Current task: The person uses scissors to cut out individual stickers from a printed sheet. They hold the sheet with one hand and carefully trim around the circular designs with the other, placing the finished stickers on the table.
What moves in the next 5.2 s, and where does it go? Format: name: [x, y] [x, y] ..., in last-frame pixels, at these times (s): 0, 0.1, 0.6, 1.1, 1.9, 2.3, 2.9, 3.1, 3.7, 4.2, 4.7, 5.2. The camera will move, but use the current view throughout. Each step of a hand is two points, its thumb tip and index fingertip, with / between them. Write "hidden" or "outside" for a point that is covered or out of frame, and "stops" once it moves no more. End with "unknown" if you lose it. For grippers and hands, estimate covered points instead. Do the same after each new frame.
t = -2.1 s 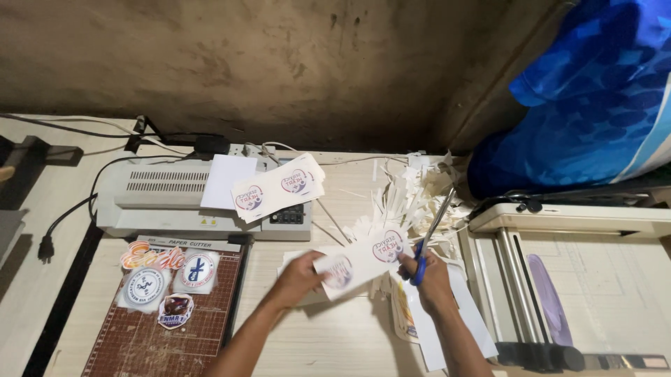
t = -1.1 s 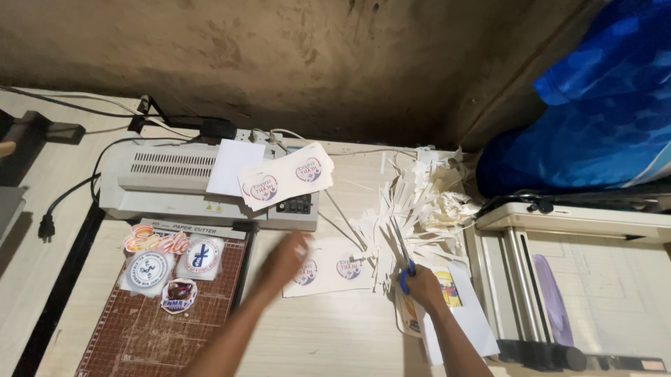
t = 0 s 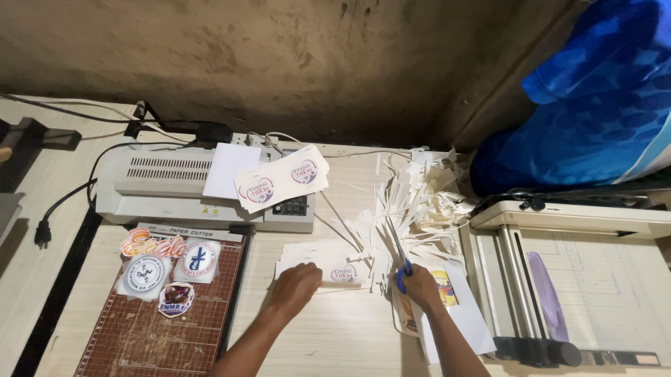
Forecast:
blue-handled scissors: [402, 258] [403, 256] [395, 257] [415, 239] [365, 277] [370, 265] [380, 262] [394, 257] [410, 258] [412, 249] [397, 243] [363, 275]
white sheet with two heart logos: [325, 269] [326, 264] [337, 246] [331, 239] [300, 218] [308, 217] [321, 216] [335, 222] [354, 222] [358, 238] [345, 212] [333, 194]
left hand: [315, 279]/[312, 285] [308, 269]/[309, 276] [333, 255]/[336, 246] [318, 254]/[323, 244] [349, 223]/[343, 213] [358, 223]/[352, 212] [370, 227]/[364, 216] [383, 237]/[378, 227] [393, 245]/[390, 236] [353, 224]/[355, 215] [356, 249]/[350, 238] [342, 227]/[336, 215]
right hand: [392, 272]/[403, 280] [392, 273]/[399, 278] [379, 261]/[375, 269] [382, 254]/[387, 246] [346, 299]/[349, 295] [353, 289]/[357, 296] [360, 284]/[366, 293] [373, 275]/[378, 284] [390, 273]/[392, 283] [388, 271]/[394, 269] [373, 261]/[375, 261] [348, 299]/[353, 306]

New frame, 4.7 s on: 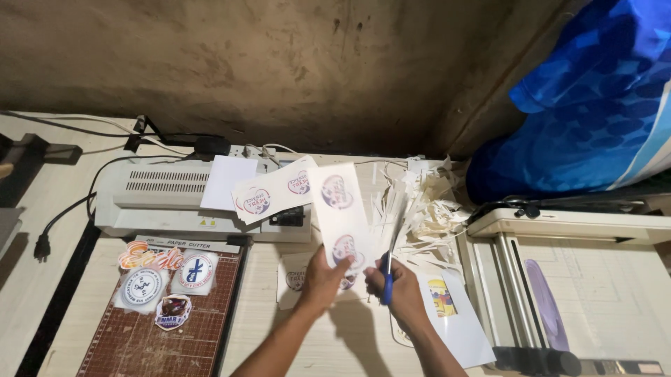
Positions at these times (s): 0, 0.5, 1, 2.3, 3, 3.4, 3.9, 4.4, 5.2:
blue-handled scissors: [392, 250] [359, 284] [361, 280] [370, 271] [378, 263] [384, 254] [391, 250] [392, 252] [428, 237]
white sheet with two heart logos: [341, 221] [328, 204] [332, 203] [347, 211] [353, 227] [362, 234] [369, 240] [371, 244] [358, 244]
left hand: [352, 258]/[346, 247] [337, 236]/[331, 224] [341, 236]/[337, 223] [352, 252]/[346, 224] [358, 266]/[353, 237] [361, 274]/[360, 244] [368, 280]/[369, 251] [369, 283]/[368, 253] [314, 256]/[330, 229]
right hand: [369, 269]/[371, 270] [344, 307]/[350, 314] [347, 301]/[355, 313] [351, 290]/[360, 305] [356, 273]/[361, 291] [366, 265]/[363, 275] [373, 259]/[367, 266] [372, 262]/[369, 273] [400, 253]/[401, 257]

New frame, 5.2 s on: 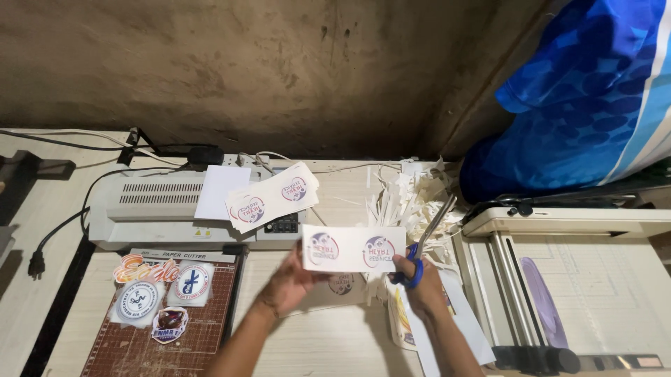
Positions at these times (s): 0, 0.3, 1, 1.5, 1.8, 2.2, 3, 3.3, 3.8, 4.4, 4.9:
blue-handled scissors: [424, 240] [394, 249] [359, 285] [364, 282] [368, 279] [375, 277] [395, 253] [364, 284] [358, 287] [360, 286] [365, 273]
white sheet with two heart logos: [353, 249] [318, 260] [307, 239] [310, 239] [317, 241] [327, 243] [351, 231] [327, 216] [328, 209] [332, 210] [344, 220]
left hand: [310, 263]/[325, 235] [360, 276]/[355, 267] [343, 246]/[343, 242] [347, 246]/[347, 242] [354, 252]/[352, 248] [361, 259]/[358, 262] [356, 266]/[352, 252] [334, 246]/[332, 233] [336, 243]/[335, 224] [339, 243]/[333, 217] [347, 255]/[343, 228]
right hand: [396, 257]/[398, 260] [368, 267]/[372, 275] [344, 308]/[349, 314] [345, 305]/[355, 316] [349, 300]/[358, 309] [356, 297]/[364, 308] [371, 271]/[373, 275] [350, 310]/[352, 313] [343, 311]/[348, 317] [343, 309]/[352, 319] [347, 292]/[354, 304]

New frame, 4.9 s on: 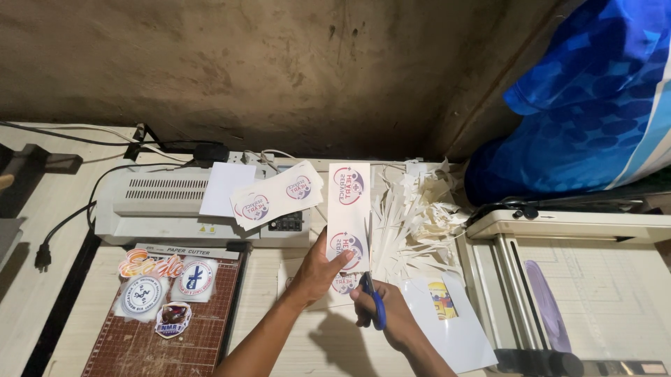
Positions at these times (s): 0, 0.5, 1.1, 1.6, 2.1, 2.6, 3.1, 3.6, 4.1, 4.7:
blue-handled scissors: [370, 271] [371, 273] [380, 263] [385, 257] [390, 259] [425, 248] [418, 257] [411, 267] [406, 266] [406, 265]
white sheet with two heart logos: [349, 218] [350, 220] [358, 230] [364, 240] [369, 251] [372, 288] [352, 264] [294, 213] [276, 198] [276, 198]
white sheet with two heart logos: [331, 288] [331, 288] [331, 288] [331, 288] [331, 288] [331, 288] [331, 288] [331, 288] [331, 288] [306, 290]
left hand: [352, 253]/[348, 226] [352, 257]/[349, 228] [360, 266]/[356, 238] [364, 277]/[362, 251] [370, 285]/[371, 257] [361, 317]/[357, 273] [314, 265]/[312, 256] [262, 229]/[261, 227] [274, 234]/[267, 236] [308, 300]/[315, 296]
right hand: [351, 290]/[358, 303] [351, 292]/[359, 304] [359, 273]/[367, 291] [364, 268]/[362, 277] [370, 272]/[368, 280] [397, 265]/[401, 272] [394, 272]/[397, 271] [396, 281]/[399, 282] stops

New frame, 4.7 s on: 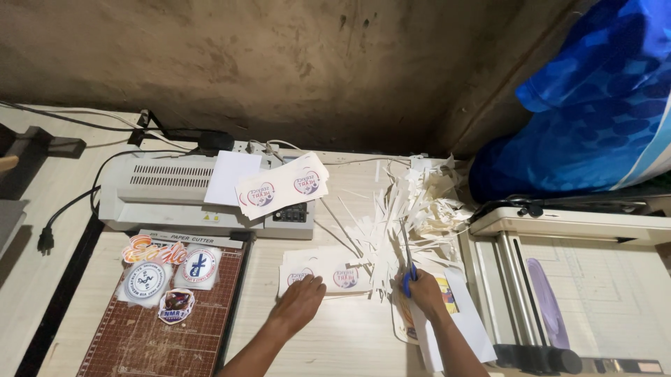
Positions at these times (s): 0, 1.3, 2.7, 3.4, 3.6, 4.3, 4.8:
blue-handled scissors: [409, 260] [407, 259] [405, 270] [395, 251] [390, 249] [361, 285] [364, 280]
white sheet with two heart logos: [326, 276] [325, 278] [320, 275] [323, 253] [314, 257] [293, 228] [299, 229]
left hand: [311, 292]/[318, 288] [315, 285]/[315, 288] [312, 287]/[312, 287] [311, 270]/[301, 252] [351, 282]/[349, 265] [344, 236]/[339, 223] [349, 235]/[342, 220]
right hand: [400, 278]/[399, 278] [396, 275]/[401, 280] [390, 282]/[391, 294] [371, 274]/[377, 280] [367, 270]/[370, 274] [342, 308]/[345, 310] [347, 301]/[353, 312]

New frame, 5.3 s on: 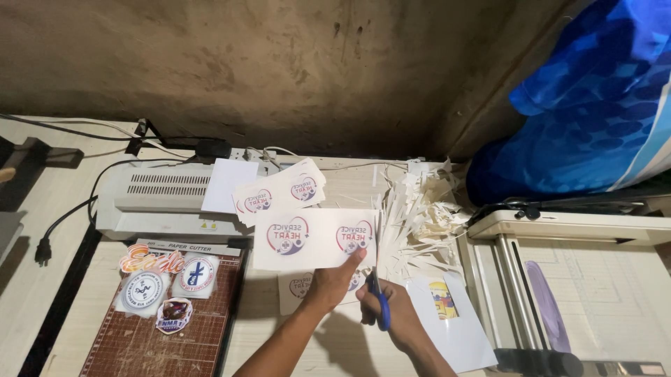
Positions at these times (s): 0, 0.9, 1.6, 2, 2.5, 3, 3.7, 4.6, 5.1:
blue-handled scissors: [375, 272] [417, 251] [395, 251] [363, 285] [363, 281] [364, 282] [369, 272] [377, 265] [382, 258]
white sheet with two heart logos: [316, 238] [360, 249] [350, 231] [322, 197] [333, 197] [334, 198] [343, 213] [352, 227] [358, 232]
left hand: [363, 252]/[358, 240] [366, 282]/[379, 254] [356, 266]/[350, 251] [332, 237]/[328, 229] [341, 237]/[336, 226] [342, 237]/[338, 225] [350, 253]/[346, 234] [356, 267]/[354, 251] [360, 272]/[358, 255]
right hand: [358, 291]/[363, 301] [392, 274]/[394, 274] [371, 271]/[372, 272] [349, 313]/[352, 313] [349, 306]/[353, 312] [348, 303]/[356, 315] [352, 292]/[358, 301] [358, 279]/[362, 292] [361, 271]/[360, 279]

